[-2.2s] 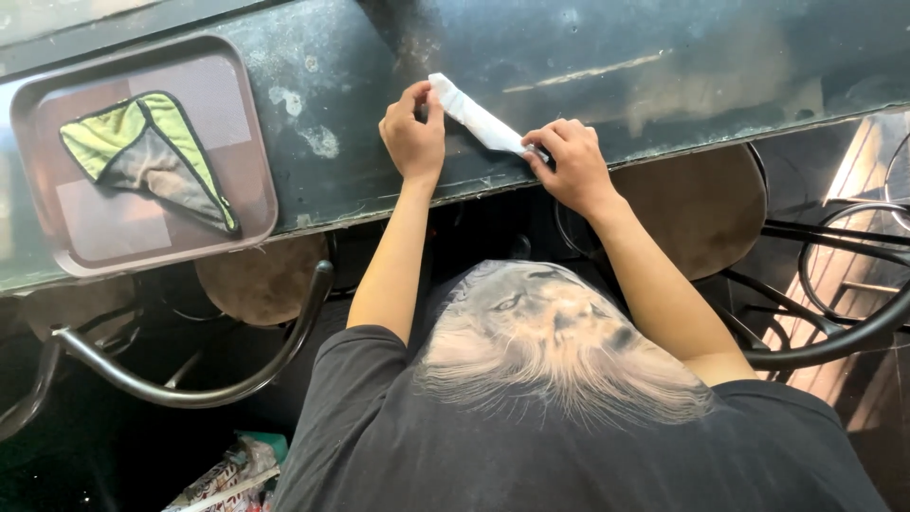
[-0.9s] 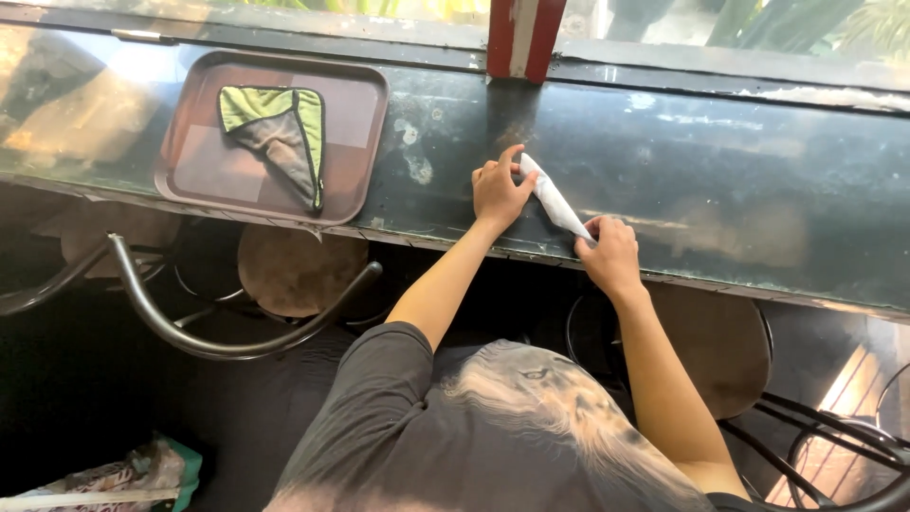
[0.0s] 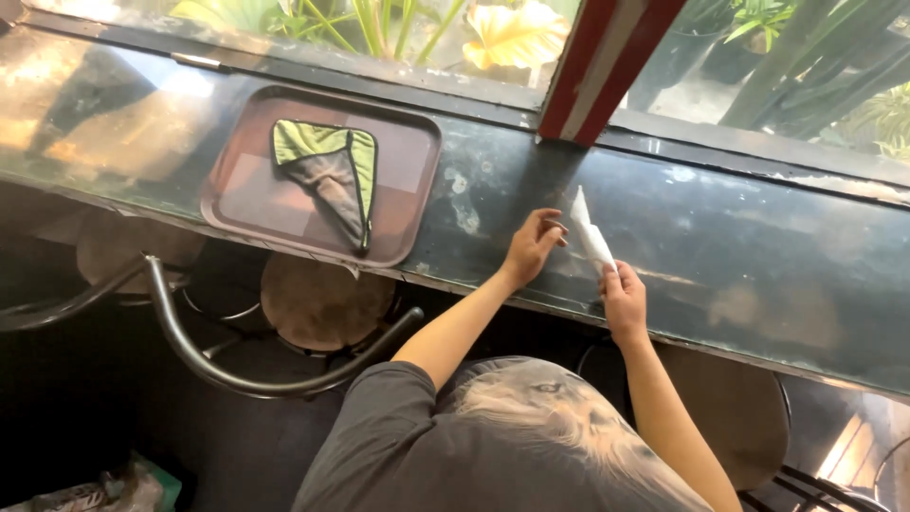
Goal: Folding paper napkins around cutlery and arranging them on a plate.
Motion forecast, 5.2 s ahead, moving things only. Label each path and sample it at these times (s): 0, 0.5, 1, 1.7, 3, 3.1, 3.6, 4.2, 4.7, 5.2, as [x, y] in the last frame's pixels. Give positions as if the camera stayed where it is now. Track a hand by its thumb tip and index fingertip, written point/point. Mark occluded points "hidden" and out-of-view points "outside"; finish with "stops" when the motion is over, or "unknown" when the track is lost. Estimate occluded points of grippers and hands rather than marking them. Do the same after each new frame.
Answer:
white paper napkin: [591, 236] [574, 223] [572, 224] [576, 242] [581, 240] [583, 238] [580, 234] [581, 235] [582, 240] [573, 244]
metal spoon and fork: hidden hidden hidden [550, 196] [562, 235] [562, 235] [559, 239] [566, 237] [571, 239] [616, 223]
left hand: [556, 229]/[558, 213] [569, 238]/[566, 225] [574, 226]/[575, 220] [565, 213]/[575, 206] [528, 262]/[540, 239] [528, 254]/[540, 237] [523, 269]/[535, 247] [529, 266]/[539, 242] [525, 260]/[542, 238] [532, 256]/[539, 222]
right hand: [608, 266]/[599, 263] [589, 247]/[581, 245] [590, 241]/[576, 238] [606, 243]/[593, 230] [628, 252]/[651, 236] [611, 243]/[626, 234] [558, 247]/[567, 254] [566, 245]/[575, 244] [571, 243]/[580, 244] [621, 235]/[619, 232]

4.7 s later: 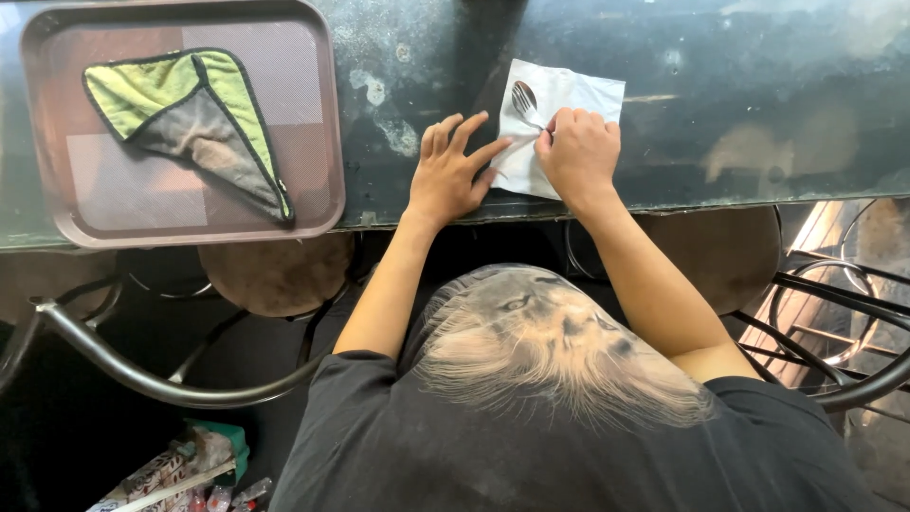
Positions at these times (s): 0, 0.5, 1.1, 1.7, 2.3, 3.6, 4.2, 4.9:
metal spoon and fork: [543, 131] [596, 93] [612, 114] [586, 123] [564, 132] [544, 139] stops
left hand: [492, 172]/[508, 141] [500, 167]/[499, 121] [506, 173]/[498, 121] [508, 166]/[498, 114] [510, 172]/[497, 113] [510, 172]/[503, 116] stops
right hand: [543, 134]/[555, 132] [604, 106]/[601, 102] [601, 114]/[610, 97] [582, 132]/[586, 113] [558, 139]/[570, 134] [534, 142]/[554, 131] [543, 142]/[556, 138] [553, 132]/[554, 137]

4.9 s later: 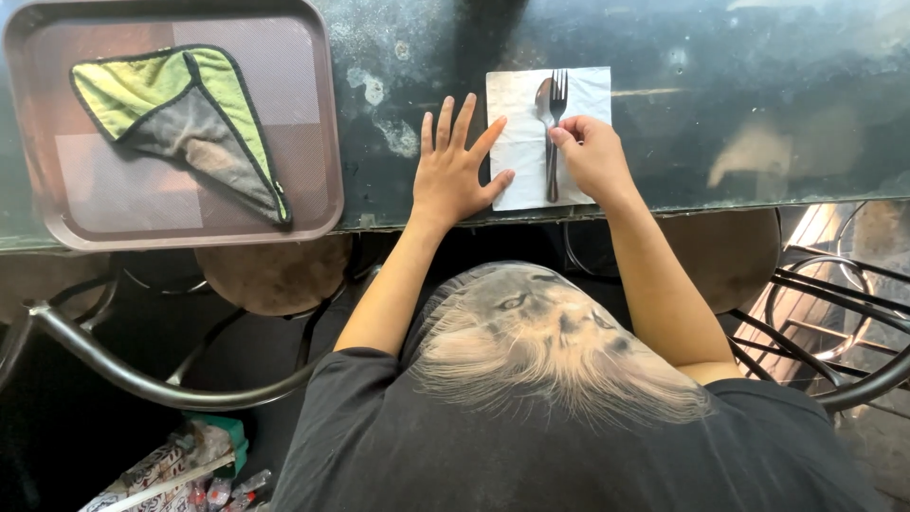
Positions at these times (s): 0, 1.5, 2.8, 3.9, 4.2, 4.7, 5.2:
metal spoon and fork: [552, 135] [555, 159] stops
left hand: [511, 173]/[502, 119] [498, 82]/[491, 75] [516, 72]/[508, 71] [532, 106]/[537, 86] [549, 132]/[561, 106] [560, 139]/[556, 112] [551, 140]/[551, 116]
right hand: [555, 131]/[556, 136] [607, 135]/[618, 119] [606, 137]/[618, 117] [617, 125]/[624, 112] [607, 91]/[630, 62] [589, 93]/[601, 67] [593, 97]/[610, 64]

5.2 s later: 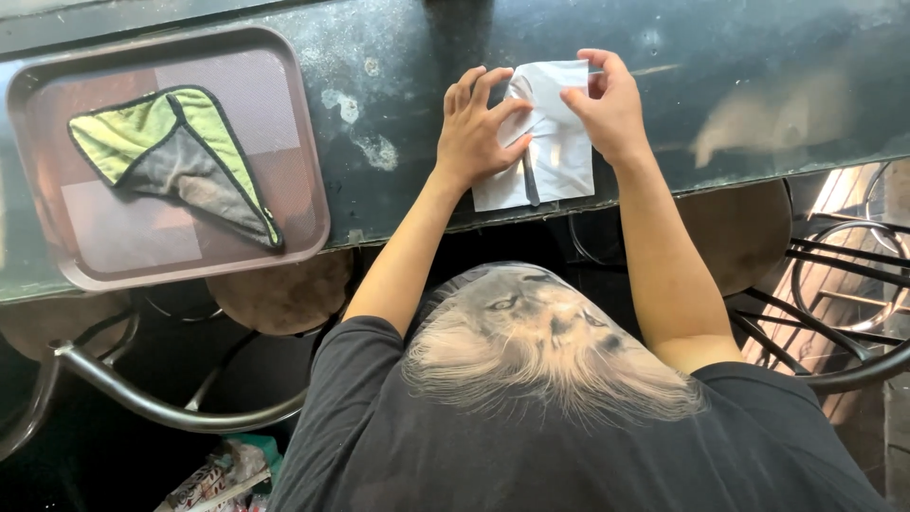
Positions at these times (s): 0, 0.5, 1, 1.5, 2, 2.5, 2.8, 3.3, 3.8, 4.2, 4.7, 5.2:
white paper napkin: [539, 135] [532, 140] [517, 142] [518, 143] [517, 144] [516, 144] [517, 143] [515, 141] [517, 143] [519, 146] stops
left hand: [527, 138]/[524, 114] [526, 142]/[523, 111] [505, 107]/[501, 101] [515, 116]/[519, 90] [501, 108]/[505, 77] [472, 156]/[468, 141] [500, 129]/[483, 110] [504, 114]/[488, 110] [491, 143]/[473, 150] [496, 140]/[482, 142] [494, 147]/[485, 146] [500, 143]/[494, 141]
right hand: [563, 91]/[578, 56] [548, 109]/[556, 95] [529, 137]/[522, 130] [527, 146]/[521, 133] [533, 131]/[523, 115] [532, 131]/[524, 112] [532, 129]/[526, 103] [529, 130]/[520, 106] [528, 130]/[522, 105] [533, 133]/[523, 109] [523, 140]/[525, 111] [524, 139]/[529, 108]

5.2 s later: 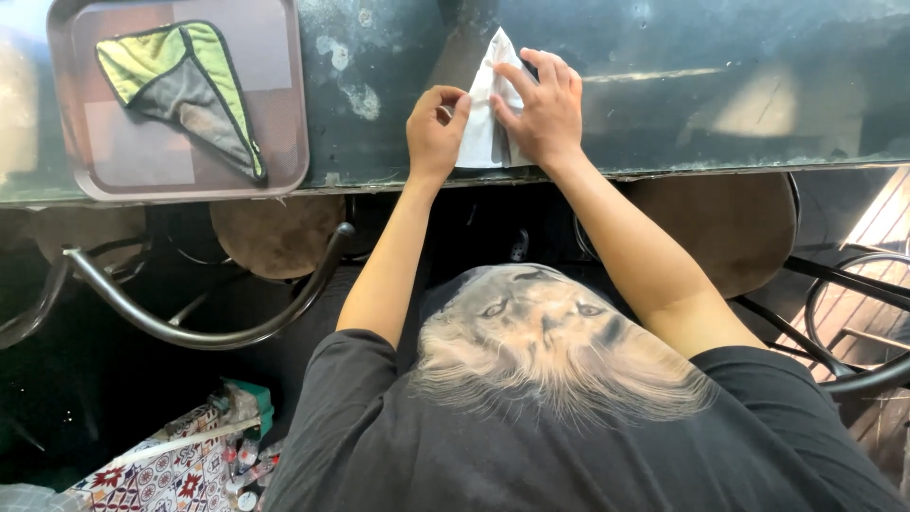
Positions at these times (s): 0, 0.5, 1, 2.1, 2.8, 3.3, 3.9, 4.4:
white paper napkin: [493, 105] [506, 94] [506, 90] [515, 97] [509, 100] [514, 98] [520, 106] [523, 103]
left hand: [468, 99]/[463, 97] [506, 105]/[500, 104] [509, 91]/[504, 91] [516, 144]/[508, 102] [511, 127]/[499, 78] [514, 123]/[502, 61] [514, 140]/[510, 87] [516, 138]/[519, 96]
right hand: [495, 99]/[500, 67] [505, 104]/[500, 65] [513, 93]/[501, 64] [516, 97]/[526, 84] [519, 100]/[521, 92] [524, 101]/[524, 93] [551, 81]/[538, 72] [544, 104]/[564, 103]

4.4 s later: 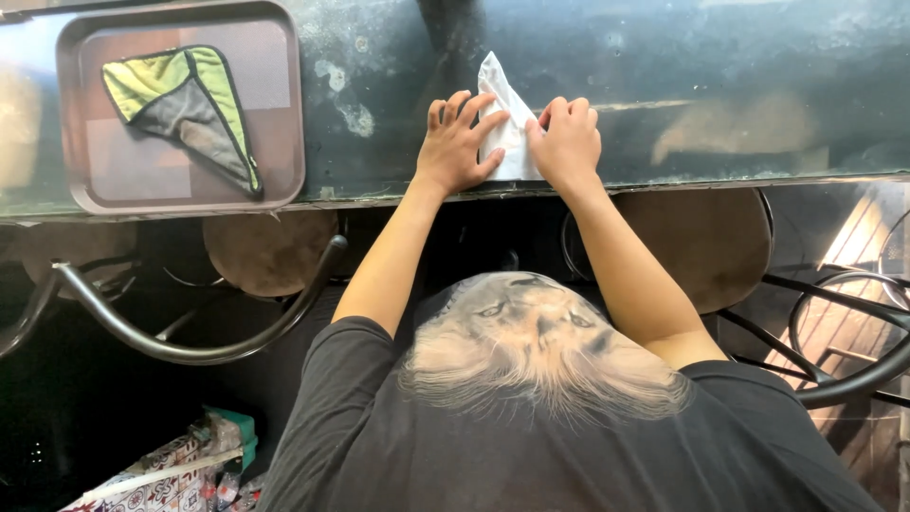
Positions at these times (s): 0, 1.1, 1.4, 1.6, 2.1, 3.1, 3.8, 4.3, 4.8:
white paper napkin: [508, 122] [492, 115] [492, 116] [493, 118] [493, 116] [493, 121] [492, 116] [480, 118] [452, 122]
left hand: [502, 154]/[504, 116] [472, 129]/[479, 107] [488, 130]/[477, 137] [492, 135]/[480, 138] [488, 129]/[478, 139] [482, 136]/[497, 113] [483, 134]/[494, 110] [477, 132]/[483, 111] [458, 144]/[449, 115]
right hand: [528, 124]/[546, 123] [495, 136]/[496, 117] [492, 129]/[499, 114] [514, 133]/[511, 120] [493, 170]/[497, 127] [507, 160]/[512, 113] [501, 164]/[503, 124] [502, 165]/[492, 127] [476, 158]/[477, 153]

